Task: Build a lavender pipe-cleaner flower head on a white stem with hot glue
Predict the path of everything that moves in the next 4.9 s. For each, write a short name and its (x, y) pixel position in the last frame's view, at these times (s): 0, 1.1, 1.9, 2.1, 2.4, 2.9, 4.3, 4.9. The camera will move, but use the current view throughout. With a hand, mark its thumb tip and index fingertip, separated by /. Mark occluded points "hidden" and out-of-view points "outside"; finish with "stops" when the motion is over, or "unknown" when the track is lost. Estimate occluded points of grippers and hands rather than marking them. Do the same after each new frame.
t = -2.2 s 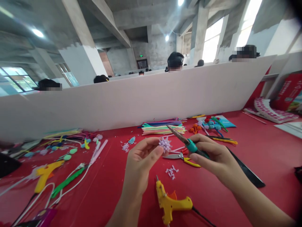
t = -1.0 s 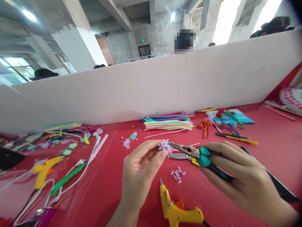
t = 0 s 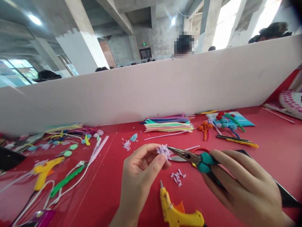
lavender pipe-cleaner flower on white stem: (163, 151) (166, 149) (165, 149) (165, 149) (165, 150) (162, 150) (165, 151) (160, 145)

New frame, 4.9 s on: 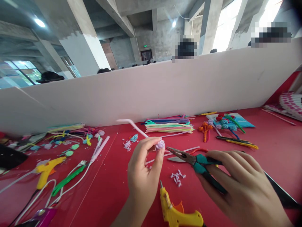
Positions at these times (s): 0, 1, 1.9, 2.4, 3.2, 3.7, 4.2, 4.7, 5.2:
lavender pipe-cleaner flower on white stem: (160, 144) (164, 147) (165, 148) (165, 148) (161, 146) (165, 151) (166, 153) (166, 156) (166, 153)
left hand: (164, 150)/(161, 143) (164, 151)/(163, 141) (166, 152)/(165, 142) (168, 152)/(165, 143) (162, 149)/(159, 141) (167, 155)/(163, 147) (167, 157)/(163, 149) (165, 161)/(164, 152) (167, 157)/(165, 148)
right hand: (204, 171)/(204, 173) (209, 172)/(208, 172) (206, 172)/(203, 170) (206, 172)/(203, 172) (207, 174)/(208, 173) (205, 172)/(203, 172) (205, 174)/(201, 171) (206, 176)/(208, 182) (210, 174)/(209, 174)

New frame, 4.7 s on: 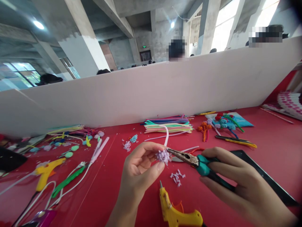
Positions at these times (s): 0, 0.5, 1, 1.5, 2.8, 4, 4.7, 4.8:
lavender pipe-cleaner flower on white stem: (164, 156) (164, 153) (159, 149) (160, 150) (163, 152) stops
left hand: (163, 161)/(162, 152) (165, 157)/(163, 148) (161, 153)/(158, 144) (162, 153)/(159, 145) (164, 154)/(161, 147) (165, 155)/(160, 145) stops
right hand: (204, 175)/(206, 181) (208, 173)/(207, 173) (207, 170)/(208, 171) (203, 175)/(202, 176) (207, 173)/(206, 171) (204, 173)/(201, 173) (206, 173)/(205, 171) (205, 173)/(206, 173)

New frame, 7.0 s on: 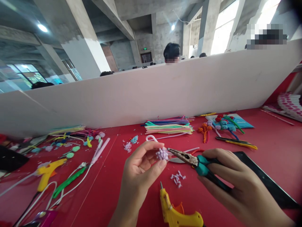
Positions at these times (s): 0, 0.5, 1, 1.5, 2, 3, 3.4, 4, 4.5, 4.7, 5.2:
lavender pipe-cleaner flower on white stem: (162, 154) (163, 154) (163, 154) (163, 153) (162, 150) (157, 151) (160, 155) stops
teal-handled needle-nose pliers: (198, 163) (199, 165) (198, 163) (198, 160) (195, 155) (199, 160) (198, 163) (196, 162) (196, 163) (196, 163) (196, 160)
right hand: (203, 174)/(202, 177) (208, 173)/(206, 174) (209, 171)/(208, 170) (206, 167)/(207, 167) (205, 163)/(205, 165) (201, 174)/(203, 182) (203, 178)/(205, 185) (201, 175)/(202, 182) (204, 175)/(200, 178) (206, 174)/(202, 175) (206, 172)/(203, 171)

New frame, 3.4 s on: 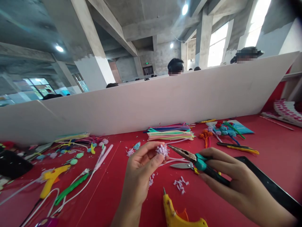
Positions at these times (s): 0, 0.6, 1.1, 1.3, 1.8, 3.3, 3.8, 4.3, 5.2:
right hand: (202, 173)/(204, 180) (200, 171)/(202, 178) (202, 170)/(199, 173) (204, 169)/(201, 170) (205, 168)/(202, 167) (202, 172)/(206, 176) (203, 172)/(205, 177) (204, 174)/(203, 173) (204, 172)/(202, 173)

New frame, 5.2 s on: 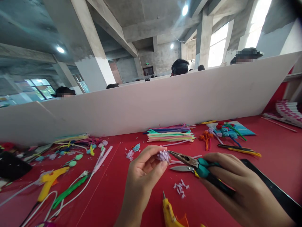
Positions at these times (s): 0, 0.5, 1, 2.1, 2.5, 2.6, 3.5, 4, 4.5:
left hand: (167, 160)/(164, 151) (168, 158)/(163, 150) (161, 157)/(161, 148) (167, 160)/(164, 150) (168, 160)/(164, 150) (169, 160)/(165, 150) (165, 159)/(160, 150) (168, 160)/(161, 150) (163, 157)/(163, 153)
right hand: (205, 178)/(202, 178) (205, 177)/(203, 173) (206, 169)/(204, 172) (201, 176)/(200, 177) (204, 174)/(204, 175) (204, 175)/(203, 173) (201, 179)/(203, 180) (202, 178)/(203, 181) (201, 181)/(204, 184)

